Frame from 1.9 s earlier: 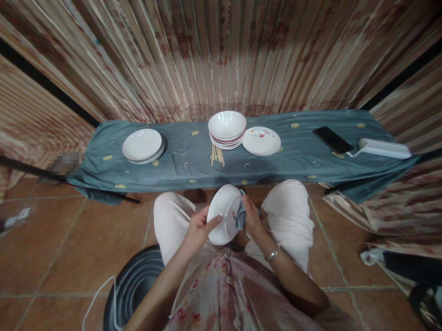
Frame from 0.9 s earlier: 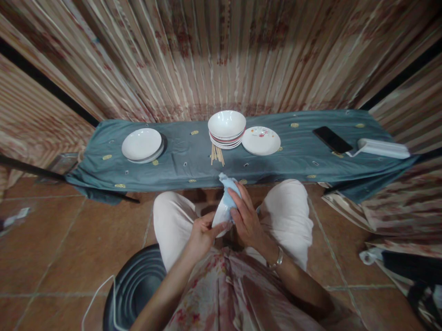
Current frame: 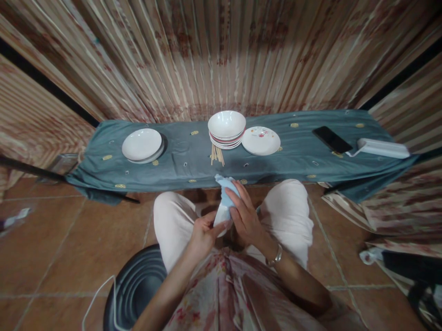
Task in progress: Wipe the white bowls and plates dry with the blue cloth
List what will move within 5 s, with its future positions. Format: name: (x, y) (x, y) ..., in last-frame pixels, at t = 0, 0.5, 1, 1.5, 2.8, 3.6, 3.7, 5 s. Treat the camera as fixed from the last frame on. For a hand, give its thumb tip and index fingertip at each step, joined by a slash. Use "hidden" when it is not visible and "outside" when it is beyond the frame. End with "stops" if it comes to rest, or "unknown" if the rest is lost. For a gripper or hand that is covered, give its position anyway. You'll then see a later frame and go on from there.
white plate with red flower pattern: (223, 213) (222, 213) (226, 210) (226, 212) (230, 207) stops
light blue cloth: (228, 190) (226, 194) (234, 183) (231, 186) (240, 213) (244, 196) (243, 191) (244, 200)
left hand: (232, 223)/(230, 222) (232, 224)/(229, 224) (231, 226)/(229, 226) (232, 225)/(230, 225) (233, 229)/(225, 202) (233, 230)/(233, 226) (234, 230)/(233, 227) (236, 232)/(235, 235)
right hand: (232, 209)/(226, 190) (230, 214)/(224, 193) (240, 195)/(233, 180) (236, 200)/(229, 183) (240, 199)/(228, 203) (249, 192)/(242, 181) (248, 191)/(242, 179) (245, 190)/(239, 189)

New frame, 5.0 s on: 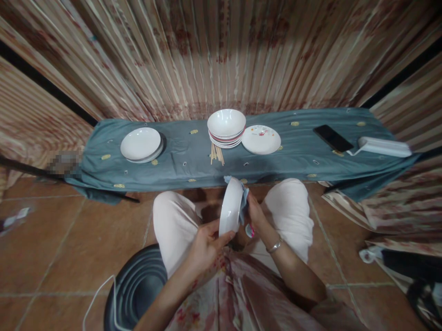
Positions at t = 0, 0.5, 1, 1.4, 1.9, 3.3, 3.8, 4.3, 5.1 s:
white plate with red flower pattern: (231, 208) (230, 204) (228, 210) (221, 214) (227, 209) (229, 210) (229, 206) (233, 206) (224, 211)
light blue cloth: (244, 200) (239, 218) (241, 212) (241, 207) (240, 191) (241, 192) (239, 212) (236, 203) (230, 187)
left hand: (236, 232)/(235, 235) (234, 228)/(235, 225) (231, 232)/(232, 226) (225, 224)/(223, 220) (229, 230)/(228, 232) (234, 231)/(232, 234) (234, 227)/(232, 235) (237, 236)/(230, 206) (229, 224)/(231, 216)
right hand: (246, 190)/(239, 189) (238, 198)/(227, 201) unknown

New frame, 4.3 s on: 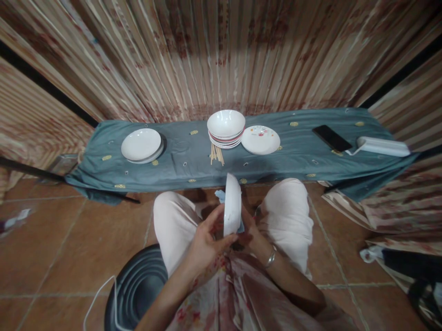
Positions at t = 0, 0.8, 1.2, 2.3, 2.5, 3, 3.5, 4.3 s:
white plate with red flower pattern: (233, 205) (224, 211) (221, 209) (216, 198) (220, 192) (253, 163) (269, 142) (261, 135)
light blue cloth: (236, 203) (229, 187) (233, 188) (234, 195) (235, 215) (260, 204) (263, 185) (266, 165)
left hand: (237, 235)/(230, 205) (229, 223)/(231, 215) (226, 220)/(226, 213) (221, 211)/(223, 203) (226, 206)/(228, 202) (248, 189)/(258, 179) (261, 164)/(269, 159) (259, 152)/(261, 153)

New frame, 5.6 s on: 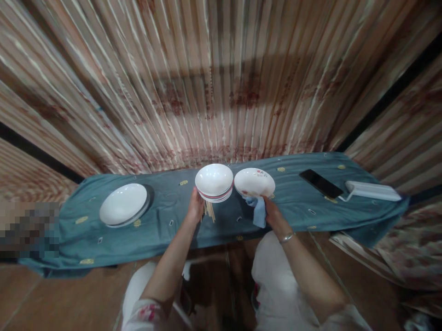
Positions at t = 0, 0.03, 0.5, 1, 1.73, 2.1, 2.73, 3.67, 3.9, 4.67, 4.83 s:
light blue cloth: (258, 210) (259, 208) (231, 212) (234, 221) (196, 244) (201, 234) (196, 222) (193, 229) (195, 228) (219, 226) (224, 226)
white plate with thin dark rim: (124, 203) (124, 203) (124, 203) (124, 203) (121, 205) (126, 206) (160, 208) (167, 209) stops
left hand: (195, 187)/(201, 183) (195, 186)/(203, 182) (197, 181)/(207, 176) (195, 194)/(192, 187) (143, 213)/(149, 209) (145, 215)/(151, 208) (171, 220)/(175, 213) (168, 223)/(152, 208) (162, 216)/(155, 208) (165, 217)/(166, 208) (166, 217)/(168, 210)
right hand: (260, 193)/(257, 194) (260, 193)/(257, 194) (231, 188)/(227, 187) (231, 198)/(227, 206) (187, 220)/(185, 231) (195, 212)/(192, 225) (196, 213)/(195, 209) (190, 210)/(190, 213) (193, 209)/(192, 210) unknown

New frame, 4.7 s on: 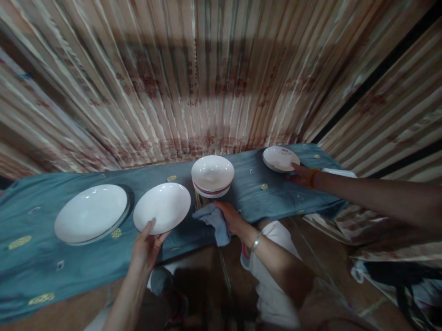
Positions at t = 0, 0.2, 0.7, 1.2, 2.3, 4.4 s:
light blue cloth: (219, 223) (224, 222) (217, 216) (218, 220) (223, 205) hidden
white plate with thin dark rim: (162, 208) (160, 209) (161, 210) (163, 209) (167, 204) (193, 194)
bunch of wooden chopsticks: (200, 201) (200, 201) (200, 201) (200, 201) (217, 180) (221, 169)
left hand: (155, 222)/(154, 211) (155, 221)/(156, 213) (156, 222)/(157, 215) (158, 221)/(158, 212) (162, 216)/(164, 208) (182, 204)/(184, 204)

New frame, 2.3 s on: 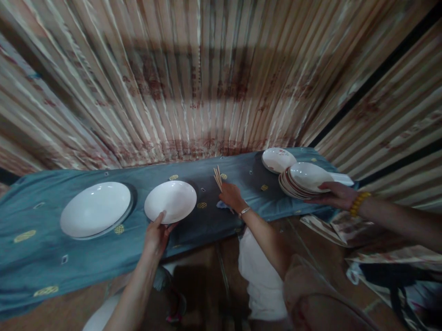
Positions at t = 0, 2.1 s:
white plate with thin dark rim: (171, 201) (194, 195)
bunch of wooden chopsticks: (219, 179) (222, 170)
left hand: (165, 213)/(166, 205) (185, 202)/(186, 202)

